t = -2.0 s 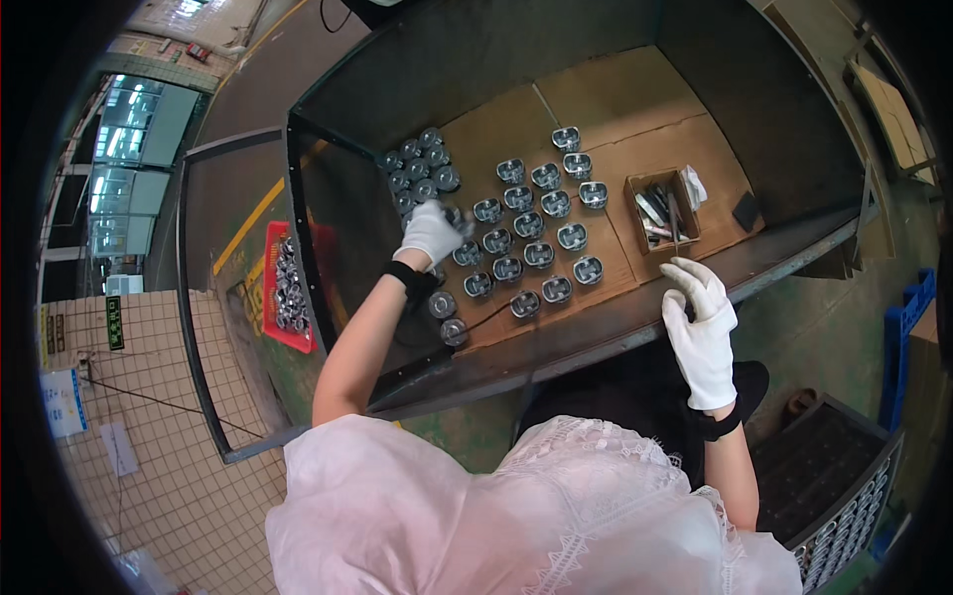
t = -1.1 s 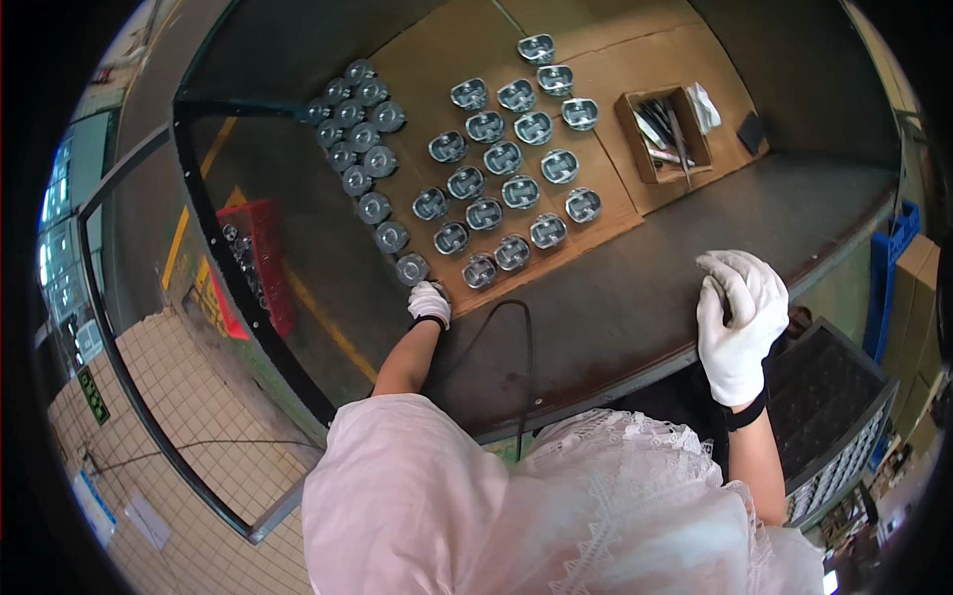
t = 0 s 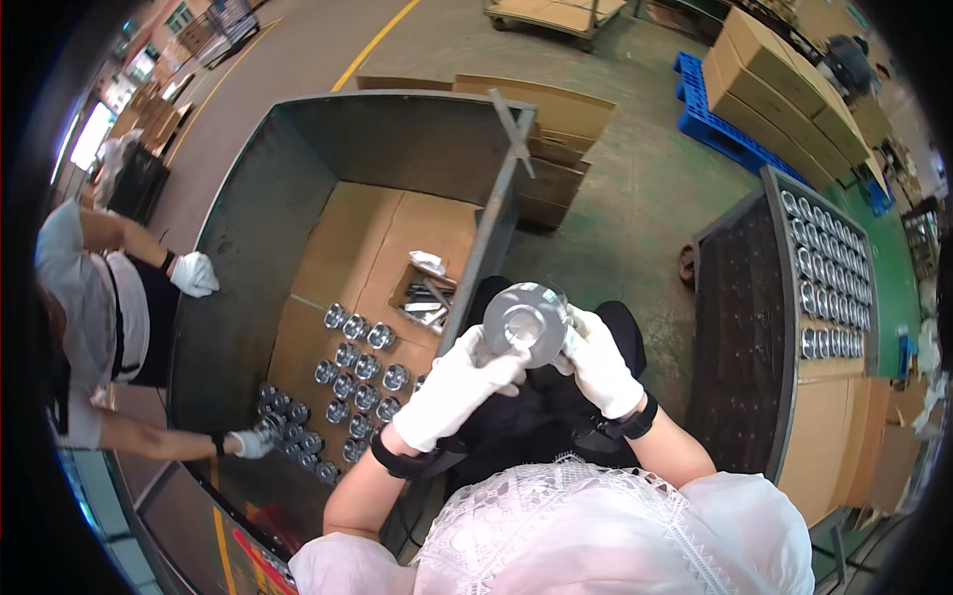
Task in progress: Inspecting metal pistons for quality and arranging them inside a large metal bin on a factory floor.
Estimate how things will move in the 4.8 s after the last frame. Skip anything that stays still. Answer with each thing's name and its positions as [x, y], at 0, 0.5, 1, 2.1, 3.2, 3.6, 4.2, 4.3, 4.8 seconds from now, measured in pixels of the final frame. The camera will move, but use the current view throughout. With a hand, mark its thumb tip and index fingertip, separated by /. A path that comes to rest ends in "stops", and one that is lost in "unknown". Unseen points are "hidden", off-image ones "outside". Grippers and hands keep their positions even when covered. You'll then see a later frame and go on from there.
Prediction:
silver metal piston: [526, 324] [559, 319] [552, 324] [549, 318] [542, 323] stops
left hand: [515, 354]/[513, 336] [544, 347]/[548, 335] [503, 311]/[531, 319] [535, 332]/[530, 317] [544, 343]/[523, 307] [537, 344]/[514, 311] [542, 347]/[517, 310] [537, 342]/[517, 308] [515, 336]/[507, 305]
right hand: [551, 327]/[536, 330] [589, 320]/[568, 326] [580, 326]/[561, 330] [584, 318]/[557, 311] [560, 330]/[570, 296] [559, 329]/[549, 300] [562, 311]/[532, 311] [570, 307]/[536, 306] [520, 346]/[560, 300]

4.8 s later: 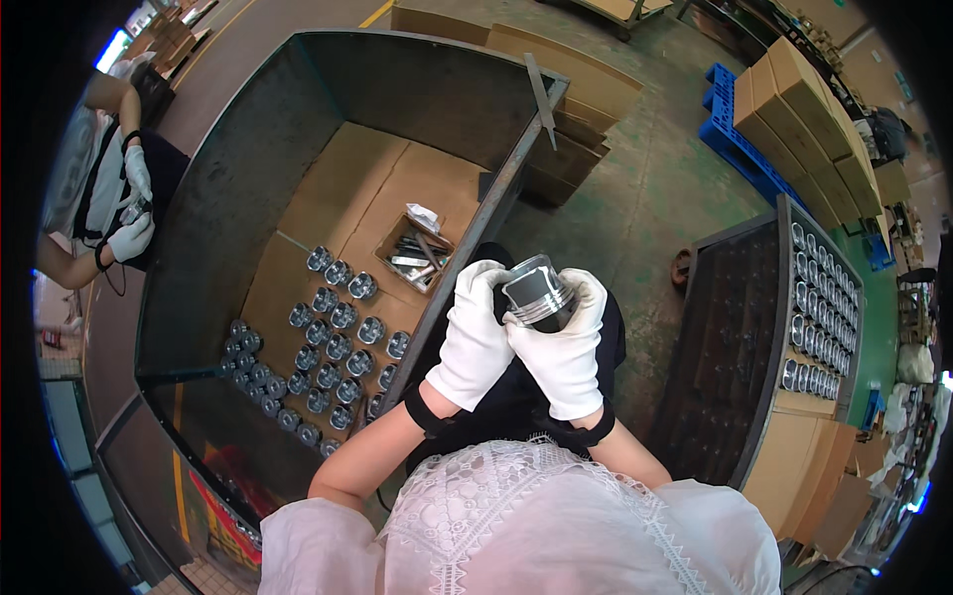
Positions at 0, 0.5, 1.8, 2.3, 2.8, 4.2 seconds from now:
silver metal piston: [536, 293] [528, 293] [328, 438] [385, 460] [380, 464] hidden
silver metal piston: [329, 448] [329, 448] [329, 448] [329, 448] [344, 456] [573, 328]
left hand: [509, 308]/[506, 275] [491, 296]/[482, 270] [330, 438]/[321, 436] [380, 469]/[369, 466] [360, 452]/[343, 450] [542, 337]/[526, 284]
right hand: [512, 319]/[563, 279] [517, 315]/[556, 279] [398, 327]/[379, 322] [406, 329]/[391, 327] [402, 330]/[384, 328] [573, 290]/[568, 265]

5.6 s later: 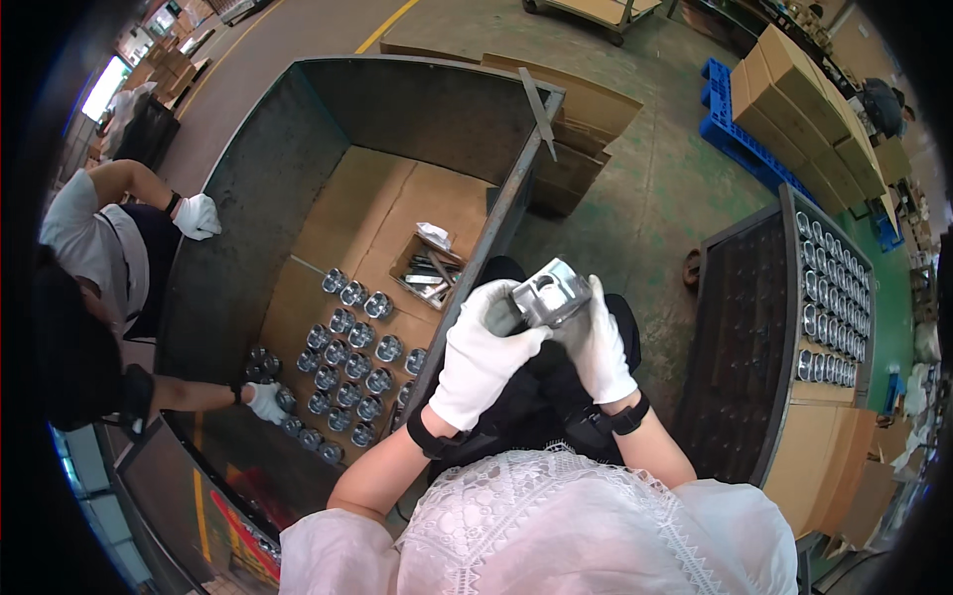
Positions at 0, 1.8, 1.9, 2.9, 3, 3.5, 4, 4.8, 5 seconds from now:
silver metal piston: [549, 295] [531, 302] [531, 302] [532, 301] [533, 301] [533, 319] [351, 365] [372, 464] [372, 464]
left hand: [538, 327]/[523, 294] [533, 325]/[510, 289] [536, 327]/[511, 285] [496, 319]/[494, 289] [493, 313]/[492, 290] [546, 330]/[510, 290] [368, 371]/[342, 352] [365, 459]/[350, 466] [352, 447]/[328, 454]
right hand: [572, 298]/[564, 279] [583, 295]/[550, 277] [584, 291]/[545, 278] [511, 329]/[559, 284] [509, 330]/[561, 285] [560, 295]/[527, 278] [412, 361]/[396, 326] [418, 347]/[402, 344] [416, 346]/[400, 346]

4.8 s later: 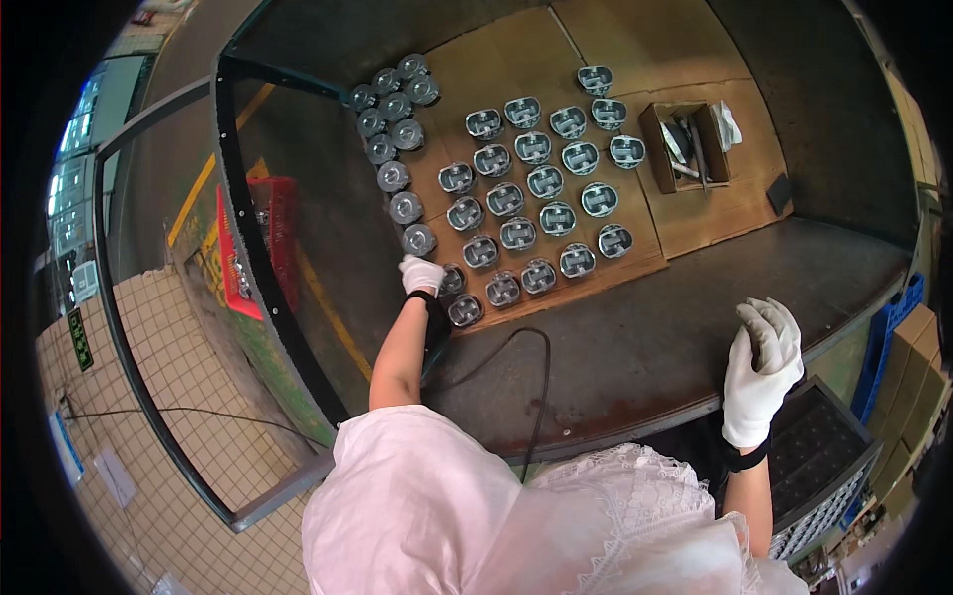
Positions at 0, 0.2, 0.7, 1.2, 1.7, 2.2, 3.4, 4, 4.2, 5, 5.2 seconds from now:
silver metal piston: [418, 239] [417, 235] [541, 201] [888, 456] [870, 464] [871, 469] [870, 469] [868, 468] [866, 465] [870, 471] [870, 476]
left hand: [438, 264]/[412, 257] [433, 239]/[397, 227] [494, 172]/[512, 177] [848, 375]/[813, 382] [832, 420]/[828, 394] [829, 436]/[859, 417] [817, 422]/[855, 408] [814, 407]/[847, 398] [812, 400]/[840, 391] [844, 406]/[850, 395] [854, 412]/[854, 400]
right hand: [750, 329]/[746, 312] [753, 329]/[748, 315] [751, 324]/[753, 308] [835, 412]/[838, 396] [837, 431]/[829, 413] [840, 417]/[837, 394] [847, 435]/[846, 401] [823, 427]/[852, 407] [810, 418]/[844, 414] [809, 401]/[845, 425] [807, 402]/[846, 427]

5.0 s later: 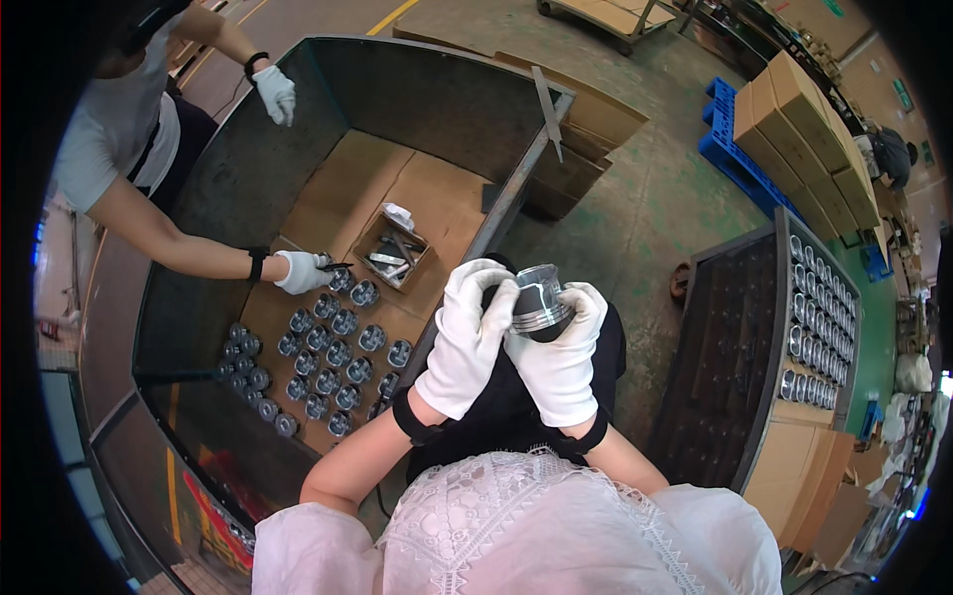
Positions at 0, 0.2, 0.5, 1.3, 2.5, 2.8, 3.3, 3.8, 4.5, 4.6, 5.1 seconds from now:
silver metal piston: [536, 300] [533, 304] [523, 308] [520, 314] [418, 266] [425, 265] [418, 261] [400, 258] [414, 271] [416, 272] [379, 263]
flat metal file: [548, 112] [548, 112] [548, 112] [548, 112] [490, 193] [490, 277] [476, 269] [485, 268] [459, 263] [433, 230] [537, 90]
left hand: [506, 295]/[507, 281] [511, 287]/[512, 278] [490, 280]/[502, 277] [499, 285]/[505, 278] [425, 282]/[412, 263] [432, 284]/[429, 268] [427, 280]/[429, 265] [414, 270]/[398, 250] [430, 278]/[417, 260] [432, 281]/[417, 261] [400, 286]/[371, 263]
right hand: [514, 321]/[565, 293] [510, 325]/[556, 295] [505, 328]/[552, 297] [503, 331]/[547, 301] [542, 253]/[524, 217] [545, 345]/[524, 306] [526, 335]/[502, 299] [542, 339]/[514, 302] [509, 325]/[485, 295] [485, 279]/[467, 250] [543, 125]/[552, 115]

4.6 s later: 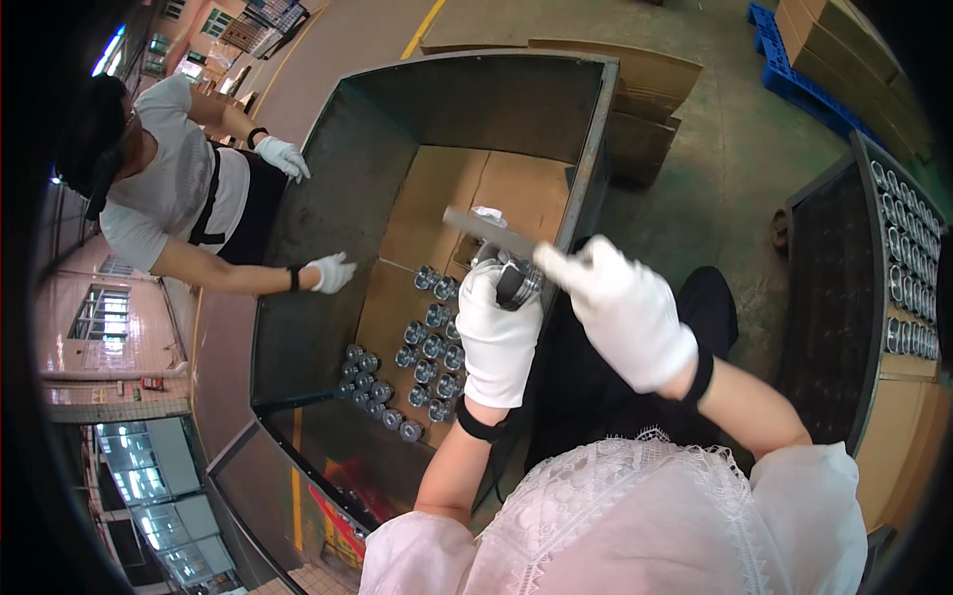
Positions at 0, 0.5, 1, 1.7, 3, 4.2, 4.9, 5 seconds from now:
silver metal piston: [509, 277] [474, 275] [516, 268] [631, 291] [622, 317] [400, 422] [446, 444] [446, 444]
flat metal file: [509, 241] [584, 69] [603, 79] [596, 92] [596, 92] hidden hidden hidden
left hand: [527, 282]/[508, 267] [496, 293]/[464, 276] [534, 288]/[502, 265] [616, 325]/[573, 257] [603, 347]/[586, 275] [406, 420]/[397, 420] [432, 444]/[431, 448] [428, 434]/[432, 437]
right hand: [577, 273]/[553, 249] [603, 101]/[609, 89] [609, 116]/[614, 102] [643, 264]/[599, 274] [670, 267]/[617, 251] [494, 331]/[474, 316] [513, 331]/[494, 324] [516, 330]/[498, 324]

